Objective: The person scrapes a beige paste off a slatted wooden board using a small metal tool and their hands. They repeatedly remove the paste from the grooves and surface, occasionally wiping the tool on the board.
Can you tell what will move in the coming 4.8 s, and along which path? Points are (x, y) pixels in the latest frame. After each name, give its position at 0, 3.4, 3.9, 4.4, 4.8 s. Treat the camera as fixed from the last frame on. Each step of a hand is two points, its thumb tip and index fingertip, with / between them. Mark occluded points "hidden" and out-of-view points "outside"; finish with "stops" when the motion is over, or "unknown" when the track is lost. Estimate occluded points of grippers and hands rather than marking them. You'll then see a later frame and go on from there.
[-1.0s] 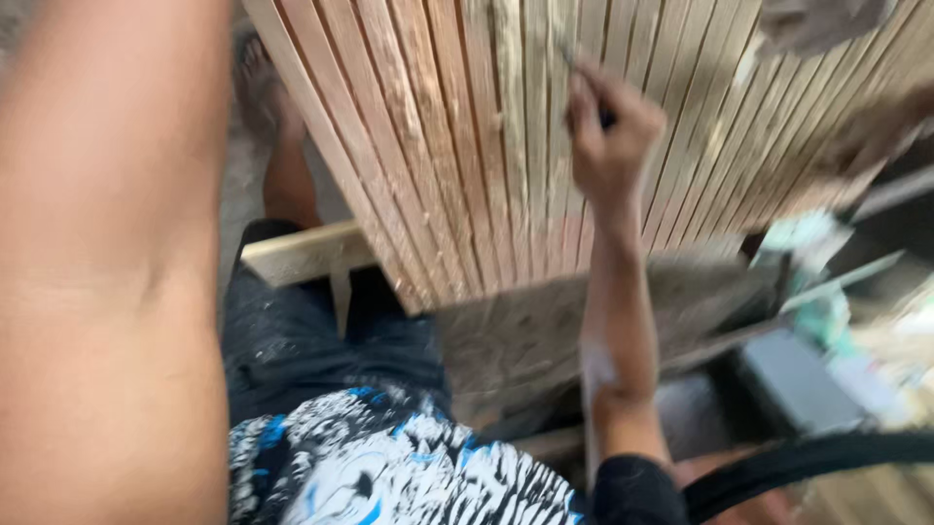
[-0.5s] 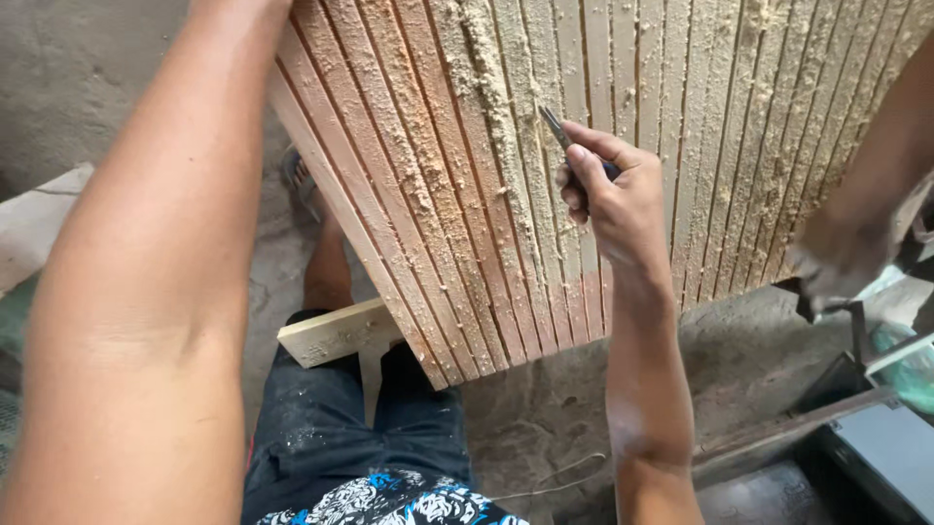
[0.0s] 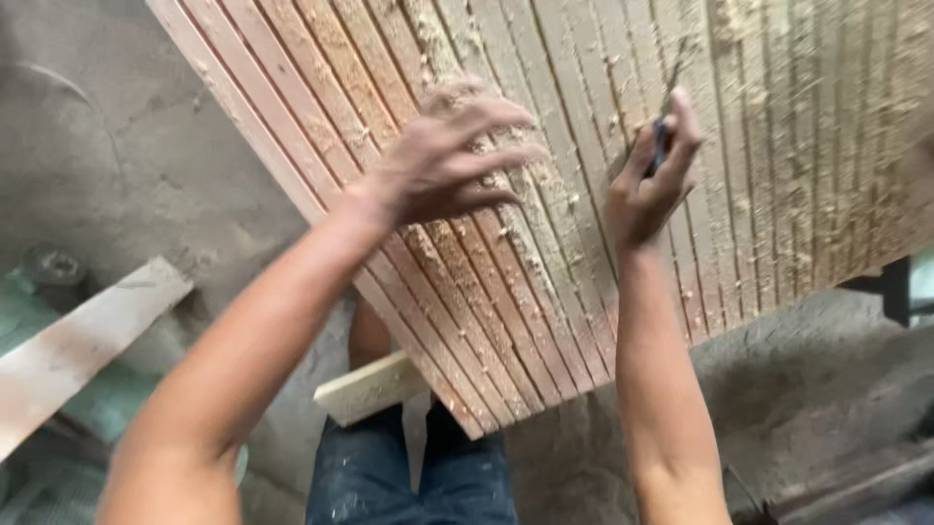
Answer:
small metal scraping tool with dark handle: (667, 111) (520, 146) (550, 187) (676, 190) (688, 188)
left hand: (529, 184)/(538, 123) outside outside unknown
right hand: (655, 124)/(677, 92) (523, 162)/(524, 143) (549, 199)/(549, 187) (663, 187)/(673, 175) (684, 188)/(693, 178)

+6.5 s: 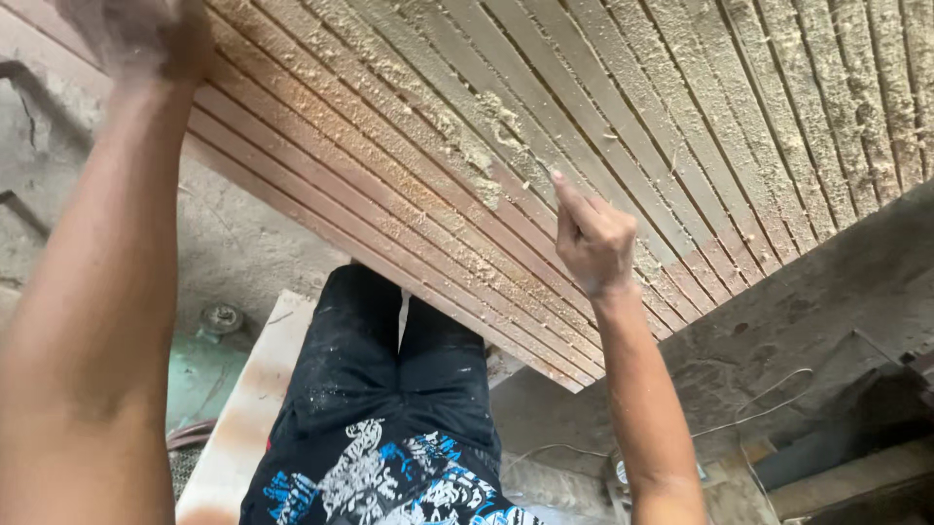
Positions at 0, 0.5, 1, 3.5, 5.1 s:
small metal scraping tool with dark handle: (559, 191) (507, 151) (405, 76) outside hidden
right hand: (565, 194)/(554, 177) (502, 135)/(489, 107) (393, 36)/(376, 3) outside unknown

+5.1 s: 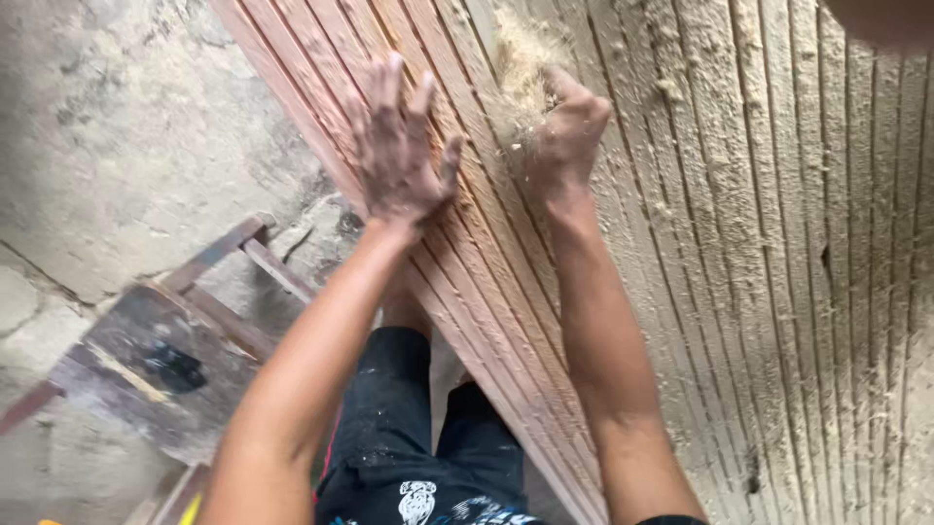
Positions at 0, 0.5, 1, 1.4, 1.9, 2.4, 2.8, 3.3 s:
small metal scraping tool with dark handle: (550, 96) outside outside outside outside outside outside outside
right hand: (555, 101)/(540, 98) (499, 2)/(492, 2) outside outside outside outside outside outside

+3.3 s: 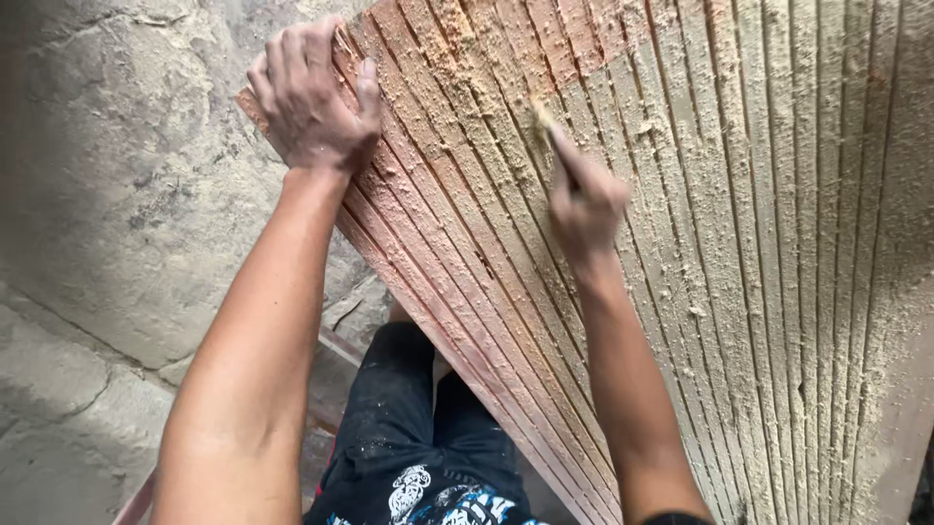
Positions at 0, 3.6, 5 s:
small metal scraping tool with dark handle: (559, 149) (621, 297) (664, 399)
right hand: (558, 134)/(552, 115) (627, 312)/(621, 300) (664, 401)/(662, 388)

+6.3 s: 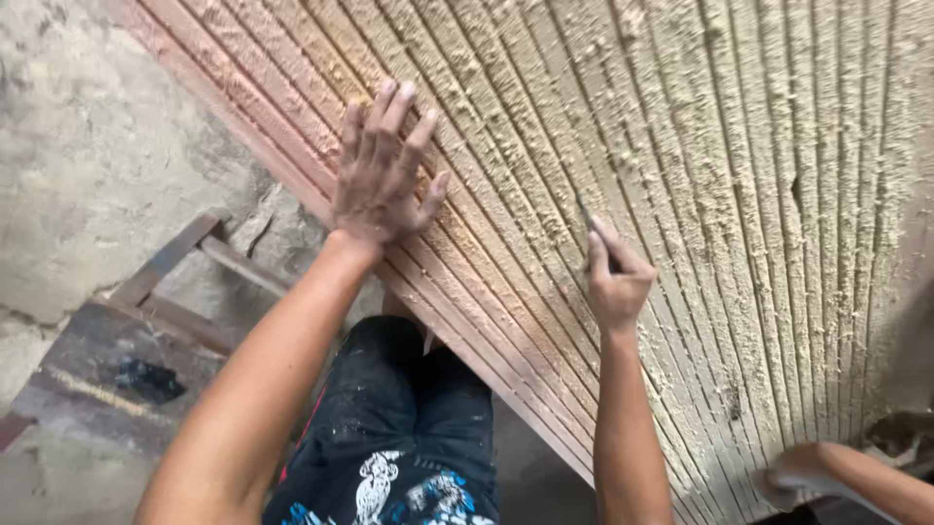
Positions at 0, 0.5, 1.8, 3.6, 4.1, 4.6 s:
small metal scraping tool with dark handle: (597, 235) (590, 221) (619, 252) (573, 180) (530, 77) (583, 201)
left hand: (444, 170)/(428, 109) (441, 175)/(427, 122) (529, 176)/(516, 133) (368, 42)/outside (380, 73)/(332, 7) (449, 177)/(418, 130)
right hand: (591, 215)/(591, 202) (591, 224)/(594, 208) (618, 240)/(619, 224) (571, 164)/(565, 143) (516, 83)/(508, 69) (588, 212)/(583, 196)

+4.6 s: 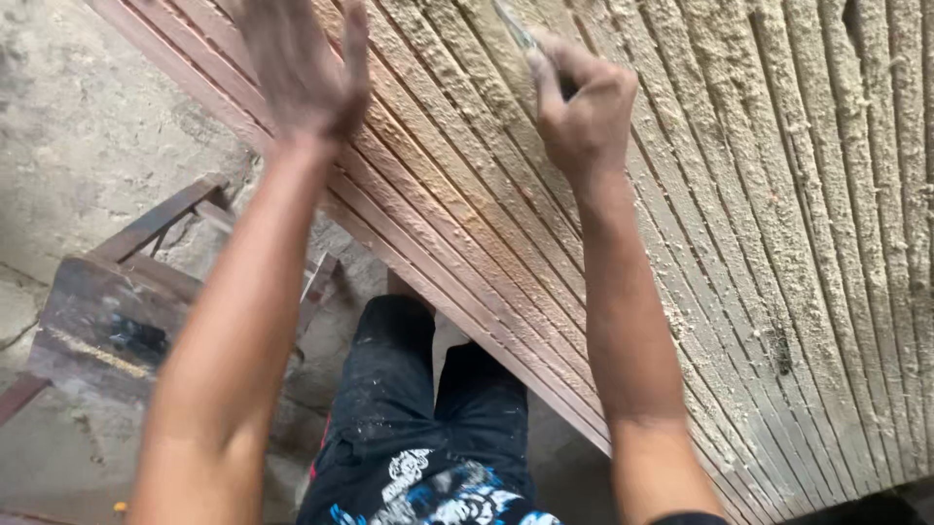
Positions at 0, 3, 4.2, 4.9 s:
small metal scraping tool with dark handle: (533, 50) (663, 272) (712, 355) (727, 371)
left hand: (346, 25)/outside (562, 253)/(531, 209) (641, 339)/(626, 314) (647, 340)/(634, 313)
right hand: (540, 63)/(534, 44) (671, 282)/(670, 267) (715, 363)/(717, 351) (730, 375)/(723, 359)

